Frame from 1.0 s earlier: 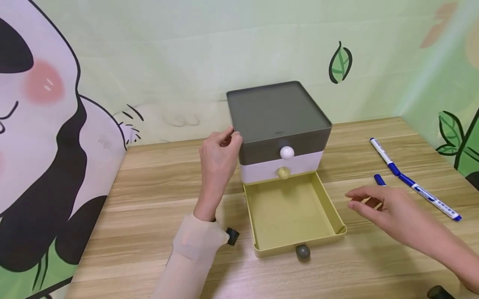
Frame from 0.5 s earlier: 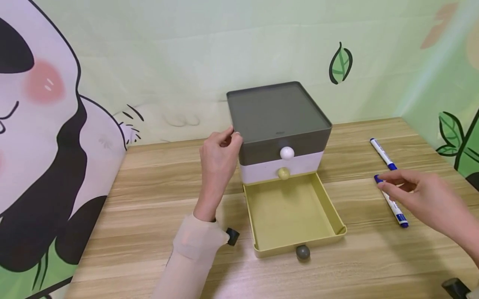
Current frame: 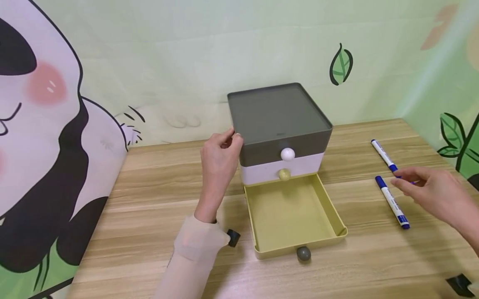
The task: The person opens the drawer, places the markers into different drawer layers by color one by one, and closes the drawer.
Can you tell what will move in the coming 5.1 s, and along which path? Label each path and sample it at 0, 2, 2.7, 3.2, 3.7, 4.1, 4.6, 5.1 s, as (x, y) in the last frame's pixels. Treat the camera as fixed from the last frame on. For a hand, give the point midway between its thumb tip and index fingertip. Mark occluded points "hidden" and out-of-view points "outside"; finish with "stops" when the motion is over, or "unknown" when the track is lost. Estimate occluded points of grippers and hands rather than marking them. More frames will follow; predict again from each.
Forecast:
blue-capped white marker: (392, 202) hidden hidden (389, 201) (380, 200) (364, 202) (342, 201) (317, 206)

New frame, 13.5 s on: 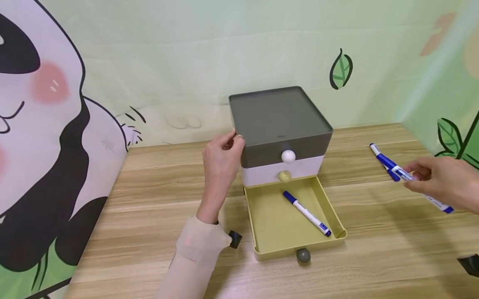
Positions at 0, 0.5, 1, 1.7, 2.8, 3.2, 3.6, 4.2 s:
blue-capped white marker with blue print: hidden (400, 184) (379, 186) (347, 193) (308, 208) (300, 208) (292, 221) (292, 221)

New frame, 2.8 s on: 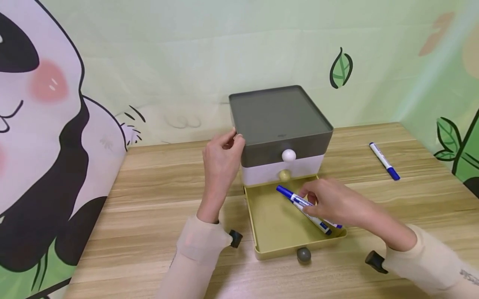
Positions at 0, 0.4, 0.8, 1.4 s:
blue-capped white marker with blue print: (308, 207) (300, 207) (292, 221) (292, 221)
right hand: (293, 201) (287, 200) (294, 195) (334, 169)

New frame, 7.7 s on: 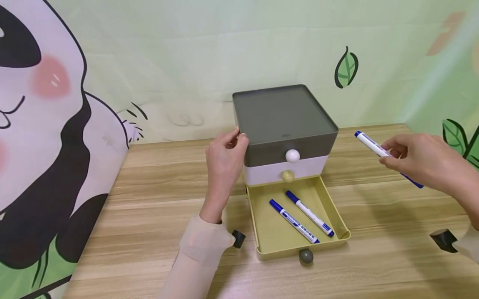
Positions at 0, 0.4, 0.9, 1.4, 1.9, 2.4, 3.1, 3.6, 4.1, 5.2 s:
blue-capped white marker: (388, 159) (383, 164) (367, 178) (348, 187) (325, 199) (315, 204) (312, 205) (305, 216) stops
right hand: (369, 155) (362, 162) (348, 178) (330, 186) (311, 197) (300, 200) (295, 200) (296, 200) (304, 216) (300, 249)

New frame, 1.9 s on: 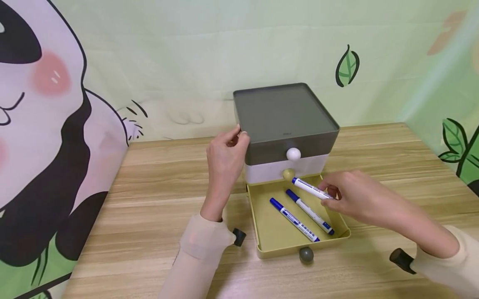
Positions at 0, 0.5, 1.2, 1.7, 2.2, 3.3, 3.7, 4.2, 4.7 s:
blue-capped white marker: (327, 198) (317, 203) (313, 203) (307, 215) stops
right hand: (312, 195) (300, 199) (295, 199) (296, 199) (304, 214) (301, 248) (297, 247) (293, 244) (293, 238)

